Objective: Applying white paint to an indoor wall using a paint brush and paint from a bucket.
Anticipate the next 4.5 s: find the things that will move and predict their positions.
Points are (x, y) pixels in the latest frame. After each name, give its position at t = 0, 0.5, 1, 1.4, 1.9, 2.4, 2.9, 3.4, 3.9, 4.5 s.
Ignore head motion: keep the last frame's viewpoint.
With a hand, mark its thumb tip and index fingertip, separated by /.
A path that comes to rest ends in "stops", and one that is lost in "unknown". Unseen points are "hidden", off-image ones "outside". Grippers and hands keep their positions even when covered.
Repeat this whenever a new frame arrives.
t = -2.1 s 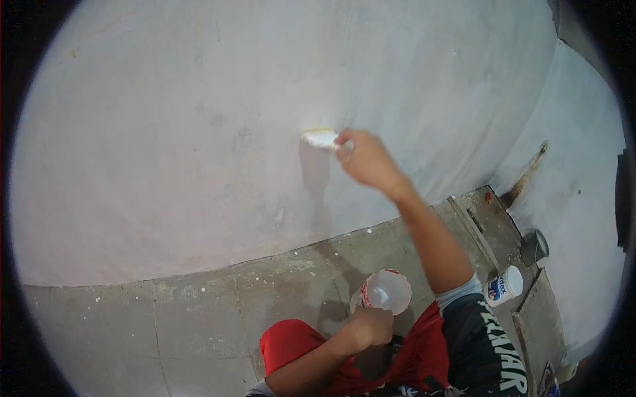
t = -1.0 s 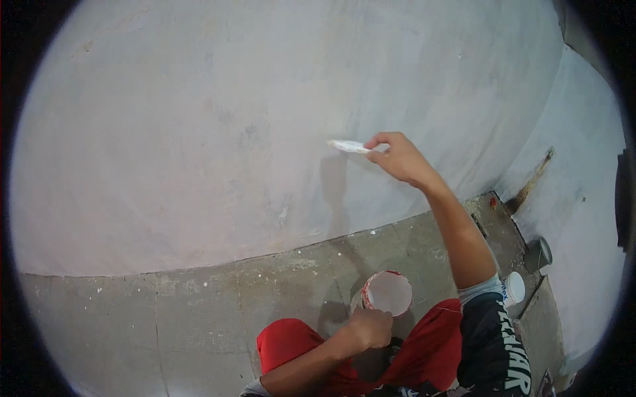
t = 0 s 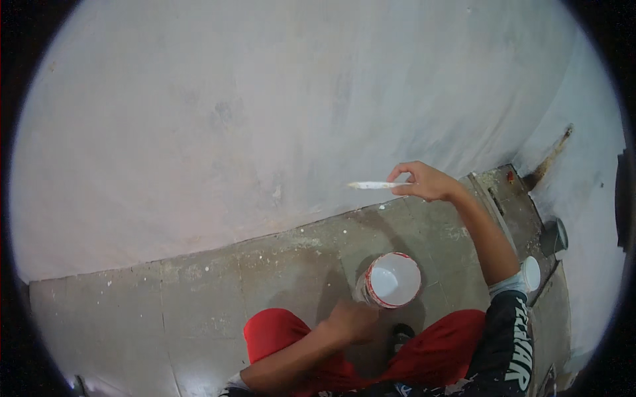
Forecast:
white paint brush: (376, 186) (401, 275) (379, 289) (371, 285) (370, 285) (389, 278) (411, 271) (410, 267) (371, 255) (301, 254)
left hand: (373, 319)/(368, 315) (364, 328)/(358, 319) (369, 322)/(363, 313) (361, 323)/(355, 314) (363, 326)/(357, 317) (373, 330)/(364, 322) (359, 346)/(348, 343) (359, 343)/(348, 342) (353, 342)/(341, 336) (274, 362)/(271, 343)
right hand: (397, 190)/(397, 184) (417, 270)/(410, 263) (393, 283)/(386, 283) (387, 287)/(382, 284) (387, 286)/(378, 281) (403, 275)/(408, 279) (425, 259)/(427, 262) (421, 251)/(421, 254) (393, 243)/(392, 245) (314, 261)/(316, 267)

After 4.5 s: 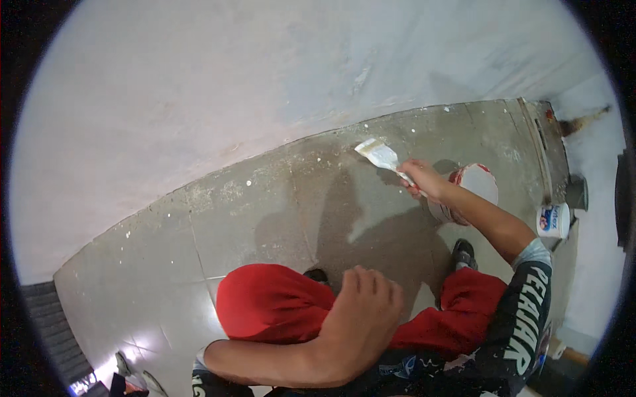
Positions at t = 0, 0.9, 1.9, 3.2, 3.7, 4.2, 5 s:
white paint brush: (381, 155) (350, 140) (351, 140) (346, 135) (344, 132) (343, 139) (353, 134)
left hand: (385, 308)/(378, 283) (258, 305)/(247, 282) (260, 277)/(250, 254) stops
right hand: (399, 165)/(399, 172) (354, 153)/(355, 159) (358, 152)/(360, 157) (351, 146)/(351, 154) (349, 144)/(349, 151) (347, 151)/(349, 156) (358, 147)/(360, 154)

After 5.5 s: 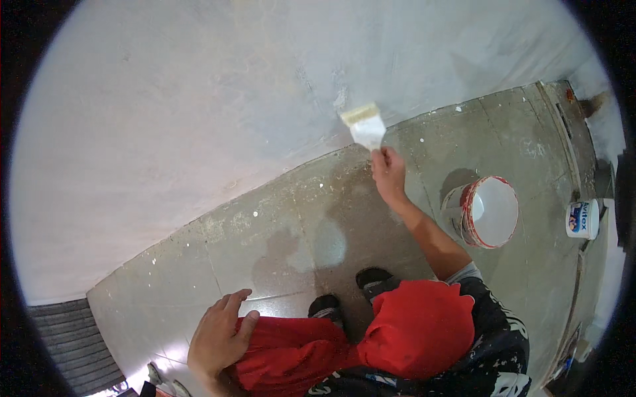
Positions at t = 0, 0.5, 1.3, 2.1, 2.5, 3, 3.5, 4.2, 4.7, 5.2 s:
white paint brush: (367, 128) (370, 143) (385, 136) (383, 132) (376, 116) (354, 160) (333, 135) (342, 164) (334, 189) (354, 176)
left hand: (254, 312)/(246, 292) (253, 314)/(246, 294) (256, 312)/(249, 291) (255, 311)/(247, 289) (257, 308)/(250, 287) (256, 315)/(249, 295) (248, 317)/(241, 295) (247, 333)/(238, 312) (264, 354)/(255, 339) (273, 291)/(278, 284)
right hand: (375, 151)/(374, 159) (374, 155)/(375, 163) (388, 146)/(391, 155) (389, 142)/(391, 155) (384, 135)/(380, 144) (360, 173)/(359, 181) (345, 161)/(342, 170) (347, 176)/(348, 183) (343, 206)/(346, 213) (364, 199)/(365, 201)

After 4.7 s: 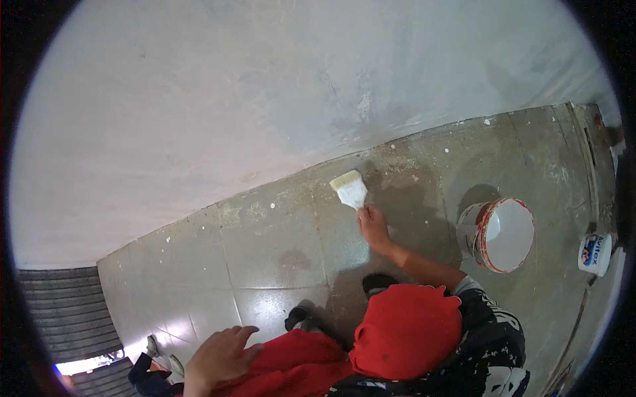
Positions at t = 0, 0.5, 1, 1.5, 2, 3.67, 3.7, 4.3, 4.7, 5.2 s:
white paint brush: (352, 191) (373, 180) (546, 153) (541, 178) (503, 210) (452, 252) (454, 252) (492, 259) (509, 266) (443, 117)
red-rimmed paint bucket: (498, 234) (498, 234) (498, 234) (492, 232) (453, 256) stops
left hand: (260, 346)/(253, 330) (279, 285)/(285, 278) (302, 299)/(306, 287) (306, 314)/(309, 307) (324, 334)/(329, 330) (312, 301)/(309, 293) (312, 301)/(309, 293) (309, 299)/(307, 289) (313, 299)/(312, 286) (316, 302)/(312, 292)
right hand: (360, 208)/(361, 216) (380, 205)/(381, 207) (541, 174)/(545, 179) (536, 185)/(537, 192) (507, 236)/(524, 240) (464, 262)/(467, 257) (468, 262)/(472, 257) (505, 283)/(510, 280) (514, 295)/(522, 283) (486, 154)/(475, 164)

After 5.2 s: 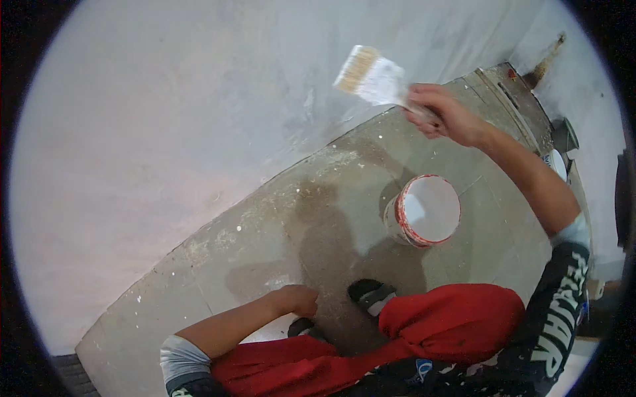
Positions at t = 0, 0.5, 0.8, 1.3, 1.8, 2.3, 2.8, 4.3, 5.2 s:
white paint brush: (378, 81) (332, 129) (329, 90) (321, 126) (317, 75) (323, 141) (294, 50) (301, 117) (311, 123)
left hand: (314, 306)/(306, 299) (313, 303)/(307, 297) (314, 302)/(307, 295) (313, 304)/(305, 296) (312, 305)/(303, 298) (314, 303)/(305, 297) (308, 304)/(302, 299) (367, 284)/(363, 296) (328, 244)/(360, 239)
right hand: (414, 94)/(410, 107) (348, 138)/(346, 151) (343, 99)/(341, 113) (332, 137)/(334, 149) (329, 92)/(334, 107) (329, 149)/(332, 158) (307, 75)/(309, 94) (310, 130)/(318, 145) (319, 132)/(323, 147)

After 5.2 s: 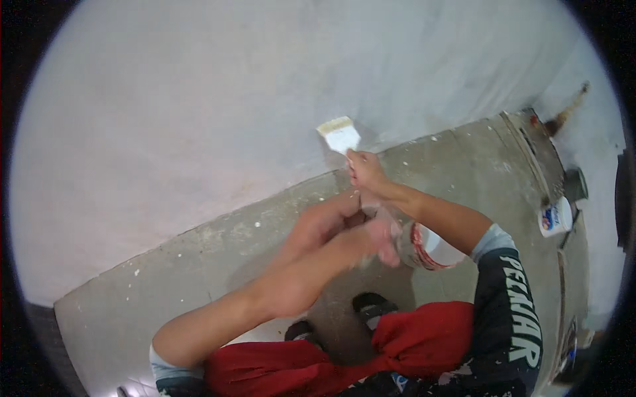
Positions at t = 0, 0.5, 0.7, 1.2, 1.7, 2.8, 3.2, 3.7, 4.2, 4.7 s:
white paint brush: (342, 137) (333, 165) (331, 148) (313, 125) (328, 135) (331, 196) (325, 181) (298, 194) (362, 171) (444, 183)
left hand: (378, 224)/(395, 230) (338, 287)/(328, 286) (332, 311)/(319, 315) (320, 333)/(313, 322) (274, 366)/(249, 353) (266, 377)/(247, 356) (267, 380)/(245, 357) outside/(241, 390) outside/(248, 374) (255, 378)/(238, 348)
right hand: (348, 147)/(349, 162) (337, 176)/(340, 186) (335, 156)/(339, 164) (325, 143)/(331, 157) (339, 149)/(344, 161) (335, 201)/(335, 207) (326, 186)/(325, 192) (301, 197)/(301, 202) (378, 172)/(392, 178) (456, 188)/(457, 197)

